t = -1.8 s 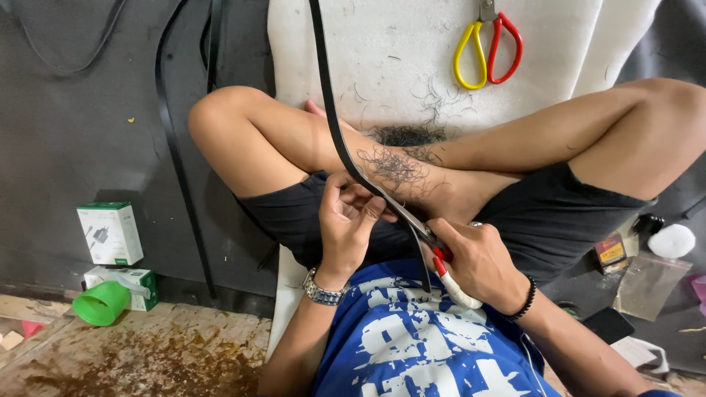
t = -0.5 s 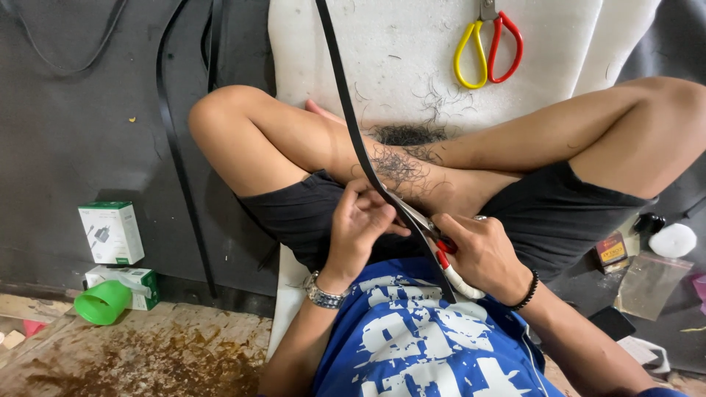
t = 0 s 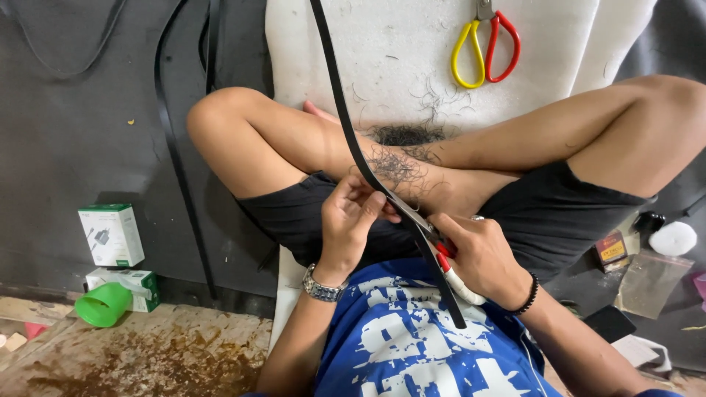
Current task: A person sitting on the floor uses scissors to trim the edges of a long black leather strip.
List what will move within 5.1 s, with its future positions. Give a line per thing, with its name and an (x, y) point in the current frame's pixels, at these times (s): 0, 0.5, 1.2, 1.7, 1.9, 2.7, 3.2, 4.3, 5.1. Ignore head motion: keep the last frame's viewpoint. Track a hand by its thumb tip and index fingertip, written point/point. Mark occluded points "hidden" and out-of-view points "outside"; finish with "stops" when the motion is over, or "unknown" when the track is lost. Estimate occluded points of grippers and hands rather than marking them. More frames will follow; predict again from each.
long black leather strip: (359, 158) (357, 158) (365, 163) (366, 164) (369, 167) (357, 162) (365, 163) (360, 163) (356, 162)
scissors with red and white-wrapped handles: (438, 245) (438, 245) (438, 243) (438, 242) (454, 232) (451, 247) (441, 240) (464, 239) (480, 233)
left hand: (380, 194)/(379, 184) (380, 196)/(379, 189) (389, 203)/(387, 196) (392, 207)/(389, 199) (393, 207)/(390, 199) (378, 191)/(375, 184) (386, 197)/(384, 195) (385, 197)/(382, 193) (381, 189)/(380, 184)
right hand: (422, 246)/(440, 241) (426, 244)/(441, 239) (425, 241)/(437, 236) (426, 239)/(441, 238) (431, 229)/(450, 237) (436, 250)/(451, 242) (426, 239)/(444, 237) (441, 239)/(449, 240) (452, 226)/(456, 237)

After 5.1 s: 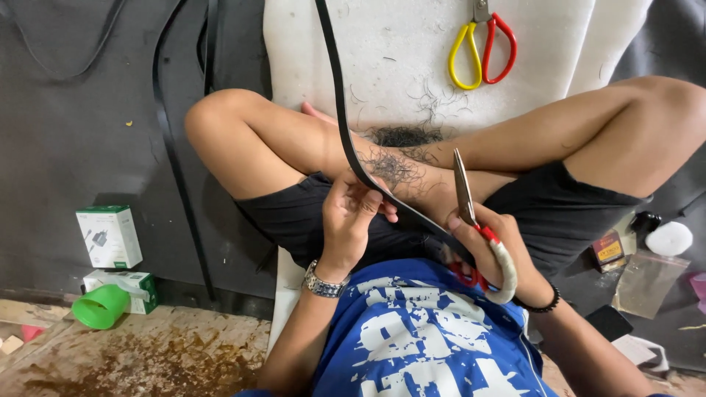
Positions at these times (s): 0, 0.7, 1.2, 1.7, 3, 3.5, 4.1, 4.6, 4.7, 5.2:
long black leather strip: (354, 162) (365, 161) (372, 161) (375, 161) (369, 162) (375, 163) stops
scissors with red and white-wrapped handles: (478, 232) (447, 243) stops
left hand: (379, 189)/(378, 184) (393, 198)/(391, 194) (398, 204)/(396, 199) (399, 206)/(401, 198) (393, 199)/(392, 194) (396, 199)/(396, 195) (394, 200)/(395, 196) (396, 201)/(397, 196) (396, 200)/(398, 196) (400, 204)/(400, 202)
right hand: (450, 225)/(454, 236) (436, 243)/(445, 233) (437, 242)/(446, 232) (439, 242)/(444, 232) (435, 242)/(441, 229) (432, 243)/(438, 226) (436, 243)/(440, 229) (432, 242)/(439, 231) stops

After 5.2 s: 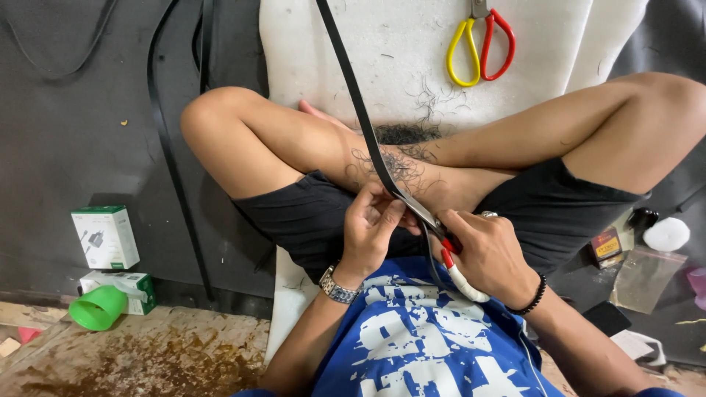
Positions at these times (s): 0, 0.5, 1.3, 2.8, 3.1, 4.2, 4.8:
left hand: (400, 202)/(400, 200) (402, 207)/(400, 203) (392, 196)/(393, 187) (396, 204)/(396, 198) (404, 205)/(405, 196) (397, 196)/(396, 186) (398, 197)/(398, 189)
right hand: (429, 240)/(442, 232) (431, 243)/(445, 234) (429, 243)/(440, 251) (432, 238)/(449, 236) (427, 238)/(440, 246) (428, 236)/(449, 234) (435, 235)/(449, 234)

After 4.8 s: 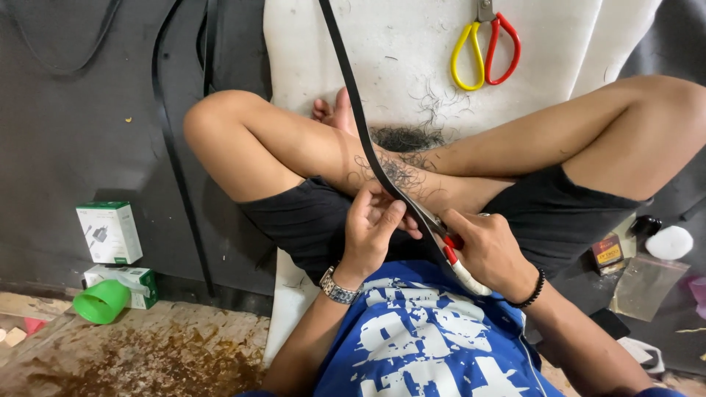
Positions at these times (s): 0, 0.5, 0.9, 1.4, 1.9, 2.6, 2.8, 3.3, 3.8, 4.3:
long black leather strip: (375, 165) (386, 165) (364, 162) (380, 164) (382, 165) (391, 165) (369, 165) (377, 170) (376, 170) (382, 171)
scissors with red and white-wrapped handles: (447, 240) (454, 241) (472, 233) (446, 238) (445, 238) (454, 243) (465, 243) (443, 238) (444, 238) (451, 240)
left hand: (400, 202)/(400, 194) (393, 195)/(395, 185) (367, 170)/(369, 164) (395, 191)/(395, 185) (399, 198)/(400, 192) (398, 197)/(401, 191) (372, 177)/(375, 171) (389, 190)/(388, 183) (391, 194)/(392, 190) (398, 199)/(400, 196)
right hand: (437, 240)/(451, 239) (426, 236)/(439, 241) (443, 231)/(449, 236) (429, 239)/(448, 234) (434, 241)/(450, 237) (427, 239)/(443, 246) (430, 236)/(440, 249) (428, 239)/(449, 235) stops

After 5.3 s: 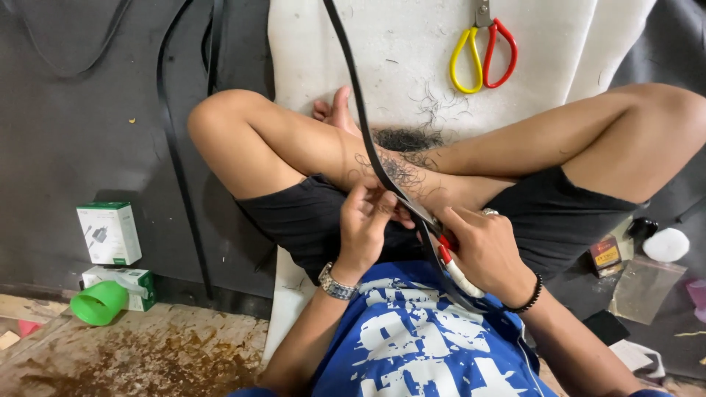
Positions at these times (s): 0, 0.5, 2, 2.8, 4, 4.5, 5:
long black leather strip: (382, 174) (386, 177) (395, 189) (400, 193) (394, 193) (410, 209) (412, 210)
scissors with red and white-wrapped handles: (442, 238) (445, 237) (442, 237) (442, 237) (468, 233) (440, 234) (442, 235)
left hand: (390, 192)/(390, 188) (398, 198)/(400, 196) (391, 186)/(384, 175) (399, 195)/(394, 187) (379, 175)/(379, 165) (393, 189)/(388, 181) (394, 193)/(389, 185)

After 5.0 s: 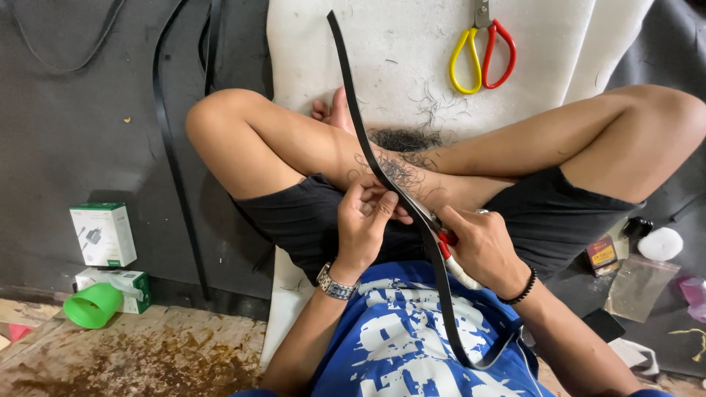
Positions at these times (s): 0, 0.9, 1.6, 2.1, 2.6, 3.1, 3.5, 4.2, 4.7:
long black leather strip: (413, 210) (421, 215) (423, 224) (426, 227) (427, 231) (405, 199) (414, 200) (411, 209) (378, 182)
scissors with red and white-wrapped handles: (442, 235) (447, 230) (444, 237) (442, 238) (441, 236) (462, 277) (502, 289) (456, 239) (460, 239)
left hand: (395, 193)/(390, 185) (404, 197)/(401, 187) (392, 187)/(387, 180) (395, 193)/(391, 186) (401, 198)/(398, 191) (366, 163)/(360, 153) (358, 157)/(355, 144) (390, 189)/(389, 179) (362, 170)/(355, 164)
right hand: (436, 234)/(449, 232) (421, 226)/(434, 230) (435, 241)/(447, 236) (436, 239)/(452, 238) (434, 236)/(451, 235) (427, 290)/(444, 281) (484, 290)/(489, 281) (440, 245)/(441, 225) (444, 247)/(453, 221)

